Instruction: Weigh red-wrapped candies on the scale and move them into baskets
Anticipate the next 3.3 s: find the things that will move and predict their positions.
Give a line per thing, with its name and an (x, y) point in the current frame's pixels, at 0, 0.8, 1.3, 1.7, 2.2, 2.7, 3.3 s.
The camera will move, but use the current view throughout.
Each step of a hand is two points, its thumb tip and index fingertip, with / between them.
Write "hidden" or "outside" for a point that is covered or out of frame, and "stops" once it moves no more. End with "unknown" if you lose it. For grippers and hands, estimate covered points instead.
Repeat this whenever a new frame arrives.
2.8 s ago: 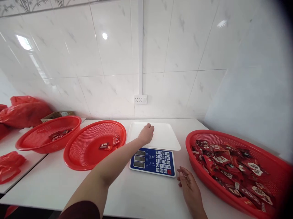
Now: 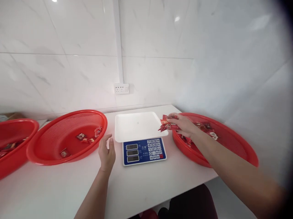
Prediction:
handful of red-wrapped candies: (165, 124) (138, 128) stops
dark red candy packet: hidden (150, 127) (149, 169) hidden hidden hidden hidden
right hand: (166, 120)/(169, 117) (149, 122)/(146, 114) (149, 124)/(147, 121) (151, 213)/(140, 202) (177, 182)/(172, 178) stops

